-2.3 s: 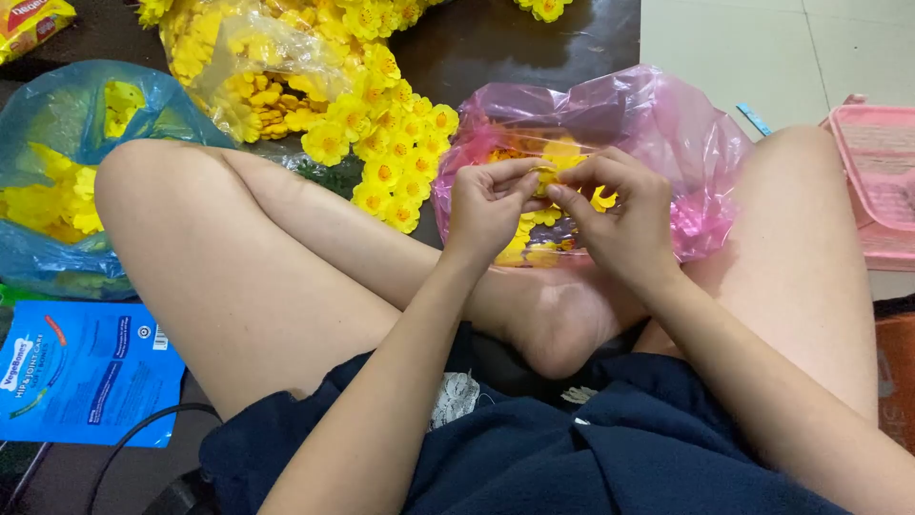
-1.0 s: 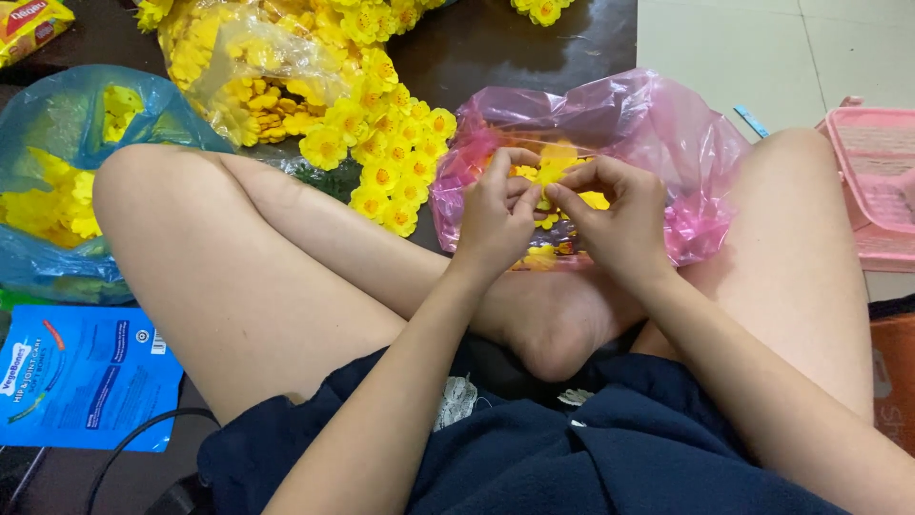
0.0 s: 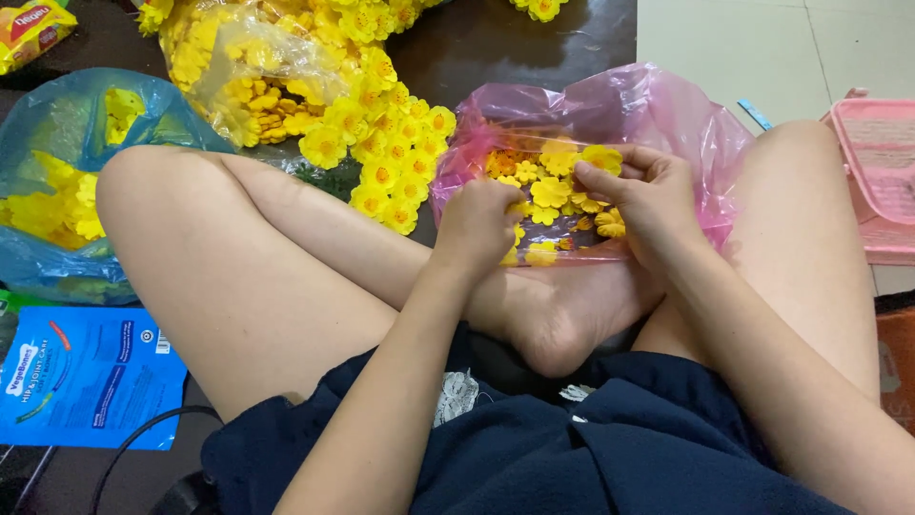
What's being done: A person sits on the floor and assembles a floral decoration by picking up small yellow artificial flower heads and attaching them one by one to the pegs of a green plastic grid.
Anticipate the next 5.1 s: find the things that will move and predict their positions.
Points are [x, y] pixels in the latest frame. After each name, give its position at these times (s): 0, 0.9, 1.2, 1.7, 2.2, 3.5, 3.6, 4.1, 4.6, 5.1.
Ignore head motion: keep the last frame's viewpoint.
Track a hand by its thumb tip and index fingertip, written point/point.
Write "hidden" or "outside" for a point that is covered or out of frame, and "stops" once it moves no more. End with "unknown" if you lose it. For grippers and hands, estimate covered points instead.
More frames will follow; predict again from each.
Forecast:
yellow artificial flower head: [600, 162] [576, 165] [577, 165] [588, 161] [586, 161] [559, 170] [559, 170] [550, 179] stops
flat yellow petal layer: hidden [539, 197] [539, 188] [550, 181] [544, 181] [542, 184] [542, 183] hidden hidden hidden
left hand: [514, 212]/[519, 194] [538, 186]/[519, 167] [531, 168]/[517, 165] [532, 175]/[517, 168] [550, 197]/[522, 174] [533, 165]/[532, 159] [533, 165]/[532, 160] [532, 175]/[534, 171] stops
right hand: [570, 175]/[591, 152] [551, 208]/[573, 153] [559, 201]/[573, 156] [567, 189]/[579, 153] [562, 184]/[579, 150] [546, 201]/[551, 175] [548, 199]/[553, 173] [543, 197]/[546, 179] [551, 197]/[557, 184] [547, 197]/[566, 165]

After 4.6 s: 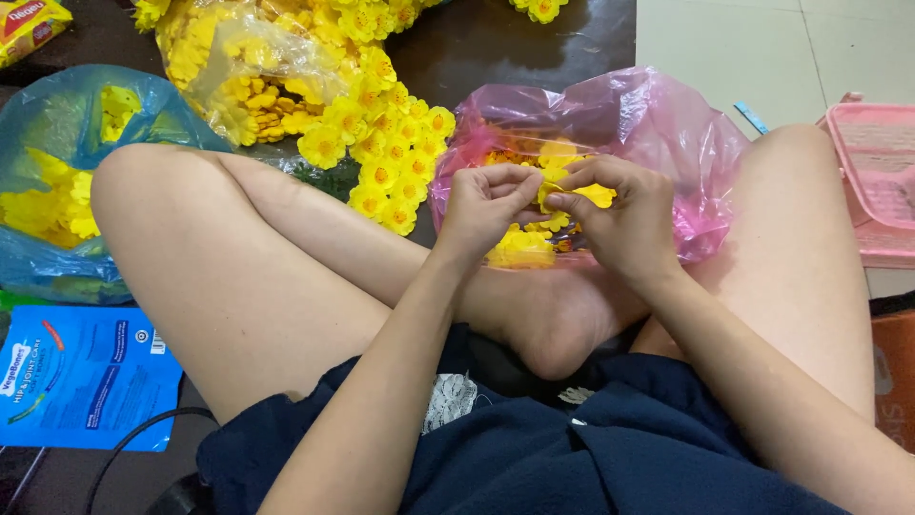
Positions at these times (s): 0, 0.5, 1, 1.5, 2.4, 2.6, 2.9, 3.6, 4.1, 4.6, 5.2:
green plastic grid covered with yellow flowers: [382, 153] [382, 153] [382, 153] [382, 153] [387, 146] [341, 72] [407, 106] [533, 123] stops
yellow artificial flower head: [552, 185] [557, 181] [566, 174] [551, 190] [541, 197] [540, 199] [536, 189] [540, 196] [543, 186] stops
left hand: [536, 177]/[542, 174] [536, 174]/[542, 172] [509, 165]/[511, 168] [348, 180]/[307, 135] [370, 161]/[361, 160] [359, 117]/[352, 115] [445, 132]/[433, 132] [522, 191]/[509, 152] [526, 195]/[512, 153] [528, 195]/[519, 157] [524, 197]/[518, 169]
right hand: [552, 198]/[559, 185] [548, 197]/[568, 166] [548, 182]/[561, 157] [537, 204]/[549, 182] [529, 211]/[539, 189] [529, 210]/[538, 192] [531, 200]/[535, 180] [530, 195]/[545, 184] [536, 187]/[550, 182] stops

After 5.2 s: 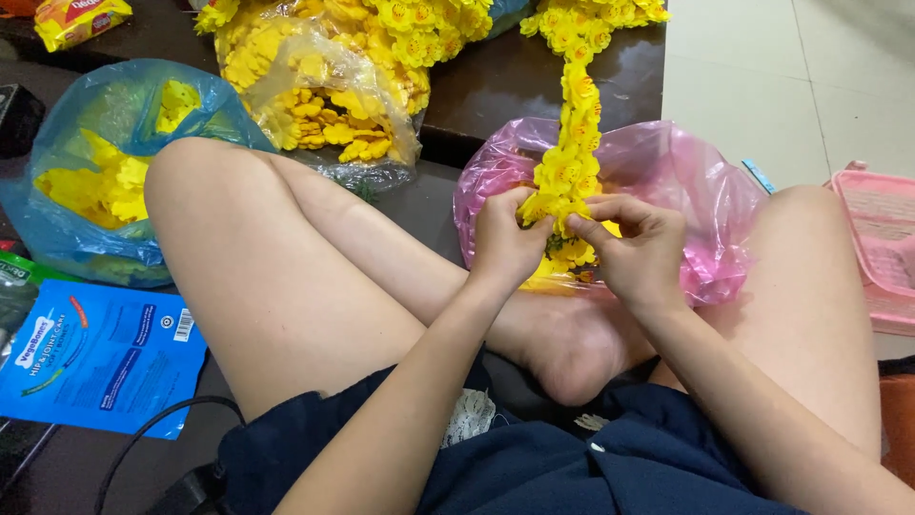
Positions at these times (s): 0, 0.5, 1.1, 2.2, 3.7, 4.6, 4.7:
green plastic grid covered with yellow flowers: [570, 160] [559, 163] [389, 102] [413, 141] stops
yellow artificial flower head: hidden hidden hidden hidden [581, 219] [613, 214] [612, 214]
left hand: [552, 223]/[548, 197] [548, 224]/[538, 202] [382, 150]/[327, 135] [501, 219]/[507, 203] [572, 218]/[548, 219] [548, 214]/[533, 204] [546, 207]/[550, 197]
right hand: [569, 219]/[582, 212] [566, 218]/[580, 209] [606, 201]/[623, 191] [602, 263]/[604, 252] [589, 226]/[603, 211] [607, 217]/[609, 219] [609, 218]/[611, 219]

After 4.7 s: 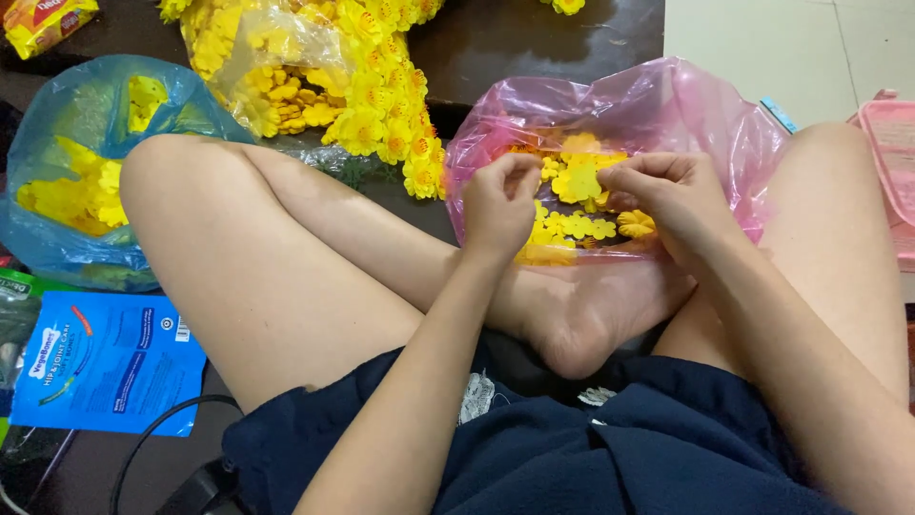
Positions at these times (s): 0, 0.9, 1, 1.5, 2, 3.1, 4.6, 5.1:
yellow artificial flower head: [608, 175] [561, 185] [561, 185] [568, 182] [574, 183] [600, 170] [616, 171] [633, 154]
left hand: [538, 174]/[542, 163] [549, 172]/[549, 164] [550, 172]/[551, 164] [558, 173]/[564, 168] [561, 175]/[576, 172] [558, 193]/[538, 177] [511, 160]/[502, 158] [512, 170]/[522, 170]
right hand: [604, 180]/[608, 181] [570, 199]/[577, 178] [569, 198]/[575, 179] [567, 192]/[581, 175] [582, 189]/[595, 176] [579, 207]/[600, 161] [583, 193]/[615, 169] [600, 176]/[631, 145]

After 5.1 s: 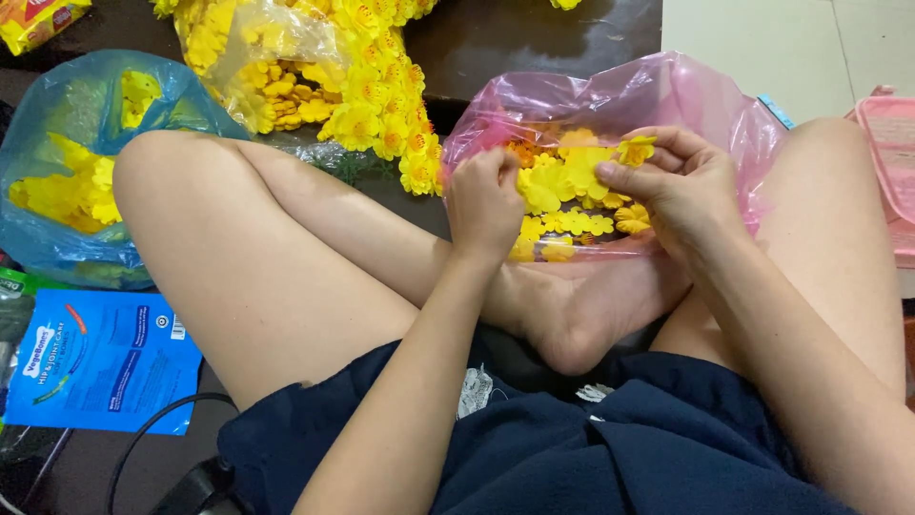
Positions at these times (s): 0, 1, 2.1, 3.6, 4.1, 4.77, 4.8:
yellow artificial flower head: [635, 150] [621, 155] [573, 169] [598, 163] [593, 160] [629, 145] [626, 147]
flat yellow petal layer: hidden hidden hidden [558, 190] [557, 193] [579, 173] [578, 173]
left hand: [513, 167]/[522, 166] [571, 168]/[566, 161] [561, 170]/[563, 151] [550, 198]/[537, 169] [560, 205]/[536, 185] [571, 203]/[543, 173] [580, 195]/[550, 171]
right hand: [602, 172]/[633, 141] [595, 174]/[622, 140] [565, 191]/[583, 166] [575, 197]/[596, 148] [572, 199]/[592, 149] [597, 168]/[625, 136] [595, 169]/[623, 137]

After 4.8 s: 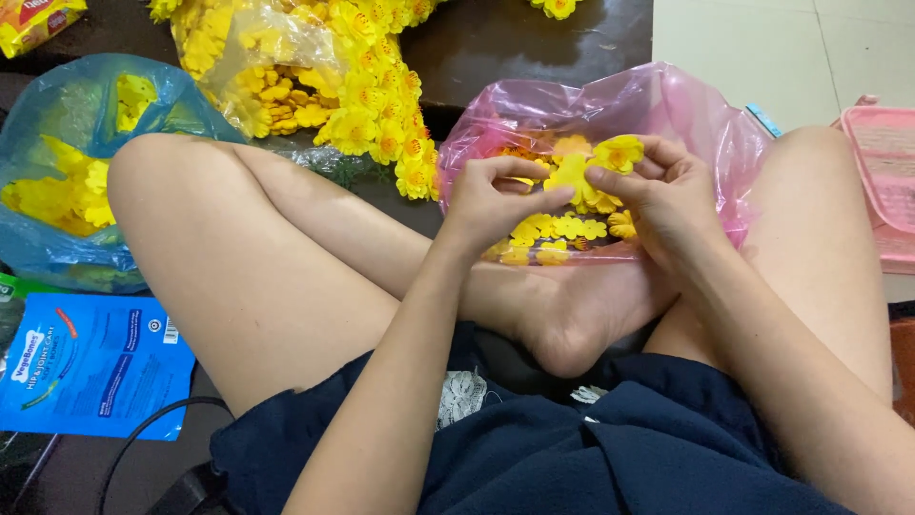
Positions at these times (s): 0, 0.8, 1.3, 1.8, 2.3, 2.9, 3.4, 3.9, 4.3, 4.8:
green plastic grid covered with yellow flowers: [382, 117] [382, 117] [382, 117] [382, 117] [382, 117] [382, 117] [413, 109] [422, 158] [424, 178] [418, 165]
yellow artificial flower head: [618, 153] [567, 175] [568, 171] [578, 157] [585, 162] [508, 158] [404, 147] [400, 150] [402, 149] [393, 142]
left hand: [573, 200]/[543, 176] [550, 167]/[547, 162] [559, 166]/[555, 161] [551, 157]/[558, 159] [558, 159]/[562, 166] [378, 157]/[314, 116] [385, 132]/[385, 123] [389, 145]/[391, 128] [382, 147]/[392, 132] [370, 150]/[372, 136]
right hand: [587, 175]/[615, 144] [552, 209]/[571, 180] [558, 190]/[578, 167] [556, 177]/[584, 136] [572, 177]/[599, 148] [498, 178]/[507, 143] [401, 160]/[411, 142] [397, 162]/[411, 140] [401, 159]/[408, 135] [393, 144]/[405, 132]

